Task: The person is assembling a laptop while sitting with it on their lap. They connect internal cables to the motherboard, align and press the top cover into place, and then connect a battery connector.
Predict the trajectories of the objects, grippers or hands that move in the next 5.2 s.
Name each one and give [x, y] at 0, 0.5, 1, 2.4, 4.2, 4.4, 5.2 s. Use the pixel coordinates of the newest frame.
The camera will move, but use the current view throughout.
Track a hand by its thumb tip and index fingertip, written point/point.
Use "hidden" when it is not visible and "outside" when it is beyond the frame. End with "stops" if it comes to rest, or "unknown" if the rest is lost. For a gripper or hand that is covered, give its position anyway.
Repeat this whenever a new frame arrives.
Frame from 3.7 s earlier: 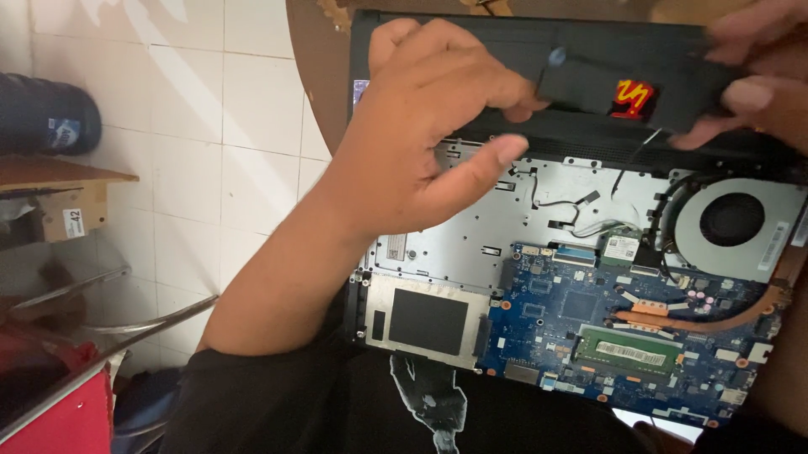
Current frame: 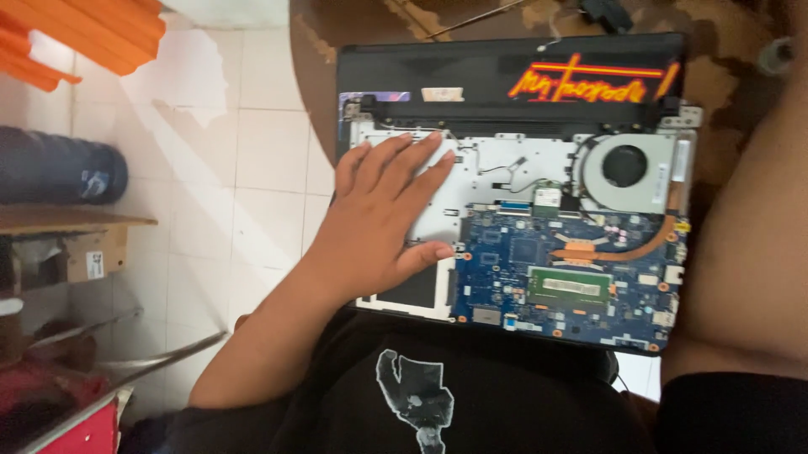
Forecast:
long black laptop battery: hidden hidden hidden [567, 33] [473, 107] [519, 110] [494, 107]
left hand: [453, 251]/[452, 160] [448, 257]/[458, 166] [295, 138]/[336, 71] [525, 26]/[501, 37] [368, 127]/[374, 65] [365, 125]/[381, 80] [355, 119]/[368, 84]

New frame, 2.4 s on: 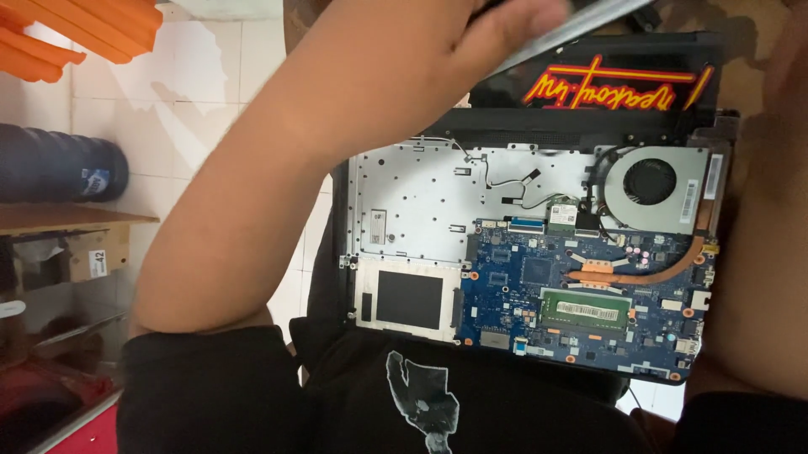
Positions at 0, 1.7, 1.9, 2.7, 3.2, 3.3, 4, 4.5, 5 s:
long black laptop battery: [574, 28] [477, 108] [524, 107] [498, 105] [501, 107] [504, 107] [491, 104] [479, 106] [481, 107]
left hand: [533, 26]/[508, 35] [370, 127]/[375, 64] [366, 126]/[382, 78] [355, 119]/[369, 83] [349, 122]/[354, 64] [354, 121]/[352, 63] [355, 120]/[367, 75] [370, 121]/[385, 78] [368, 117]/[378, 69]

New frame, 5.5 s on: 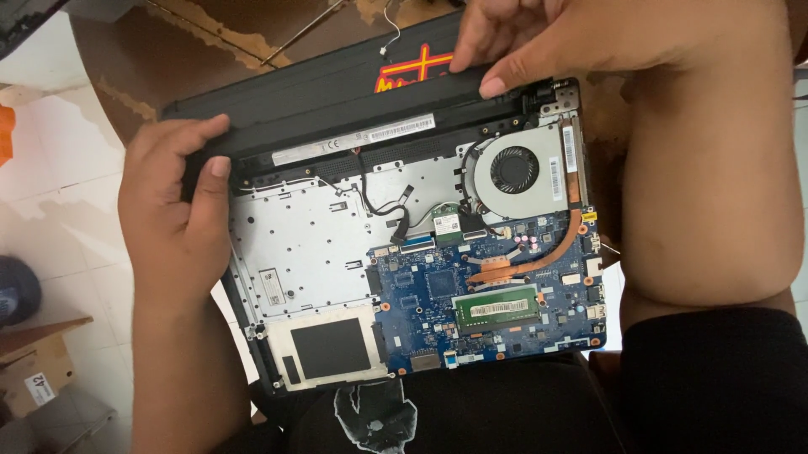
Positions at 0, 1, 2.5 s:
long black laptop battery: [353, 125] [346, 133] [349, 142]
left hand: [217, 157]/[221, 123] [233, 172]/[227, 136] [241, 206]/[221, 151]
right hand: [501, 99]/[476, 83] [474, 134]/[455, 84] [476, 152]/[457, 108]

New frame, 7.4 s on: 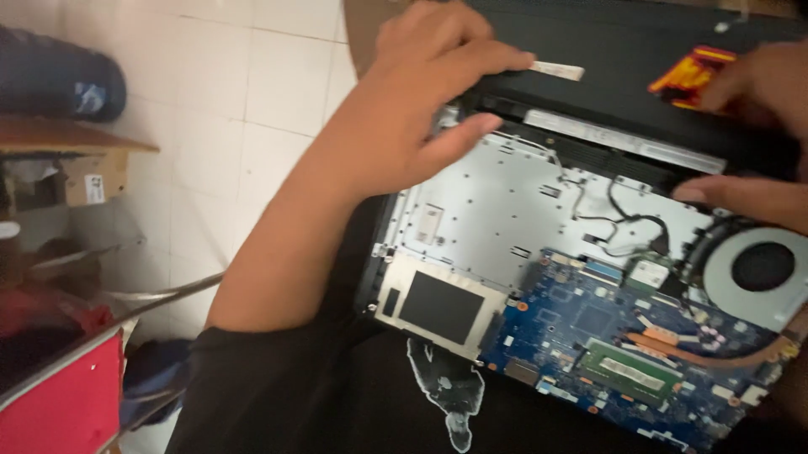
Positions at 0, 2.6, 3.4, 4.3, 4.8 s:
long black laptop battery: [625, 127] outside outside [708, 137] [680, 140]
left hand: [492, 118]/[527, 60] [616, 203]/[685, 119] [790, 147]/[736, 69] [582, 113]/[584, 81] [504, 128]/[540, 50]
right hand: [676, 192]/[706, 124] outside outside [804, 161]/[791, 128] [777, 157]/[774, 108]

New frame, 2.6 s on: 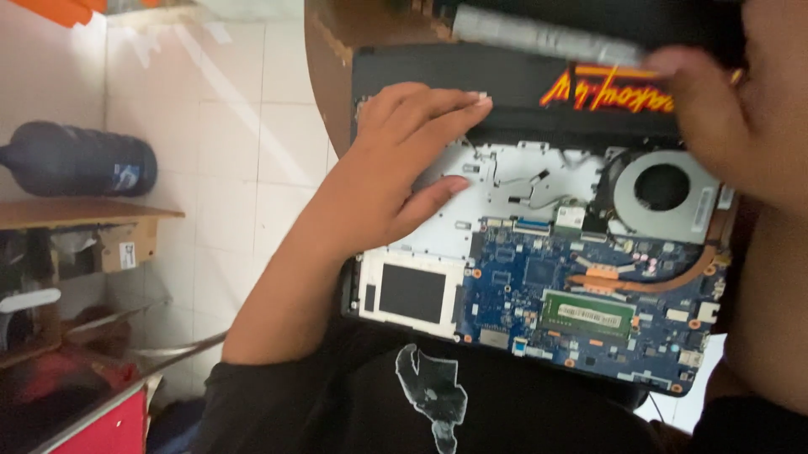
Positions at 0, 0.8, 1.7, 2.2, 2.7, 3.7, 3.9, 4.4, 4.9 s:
long black laptop battery: [574, 23] [657, 64] [544, 123] [530, 131] [533, 122] [539, 131] [539, 130] [534, 136] [500, 152]
left hand: [466, 180]/[486, 110] [461, 106]/[473, 72] [436, 124]/[441, 103] [384, 146]/[392, 89] [385, 133]/[401, 95] [397, 128]/[402, 99] [393, 129]/[399, 102] [405, 141]/[416, 105] [363, 148]/[388, 119]
right hand: [660, 51]/[691, 3] outside [626, 124]/[615, 102] [629, 127]/[617, 92] [642, 138]/[635, 93] [667, 163]/[650, 116] [662, 155]/[627, 94] [655, 165]/[623, 103] [574, 184]/[549, 117]

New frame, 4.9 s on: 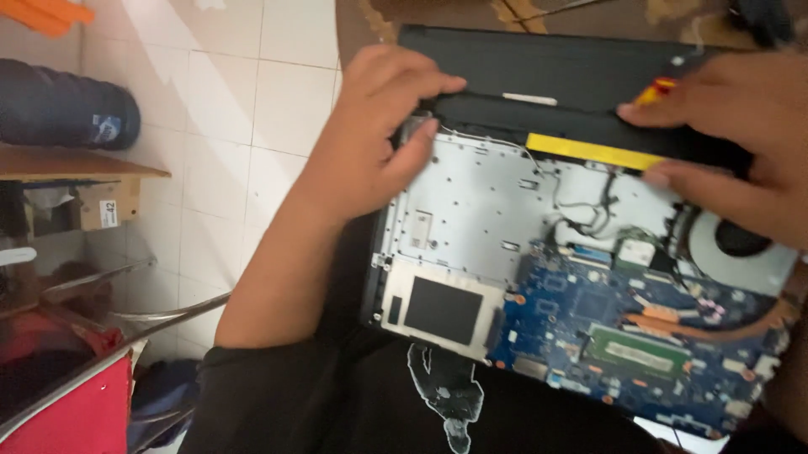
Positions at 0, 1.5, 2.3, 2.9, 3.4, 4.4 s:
left hand: [430, 117]/[460, 84] [444, 114]/[488, 95] [553, 233]/[540, 221] [550, 222]/[539, 230] [557, 236]/[543, 244] [549, 231]/[537, 237]
right hand: [649, 175]/[629, 97] [635, 179]/[623, 107] [629, 153]/[624, 92] [629, 155]/[622, 95] [637, 177]/[603, 174] [608, 217]/[594, 203]

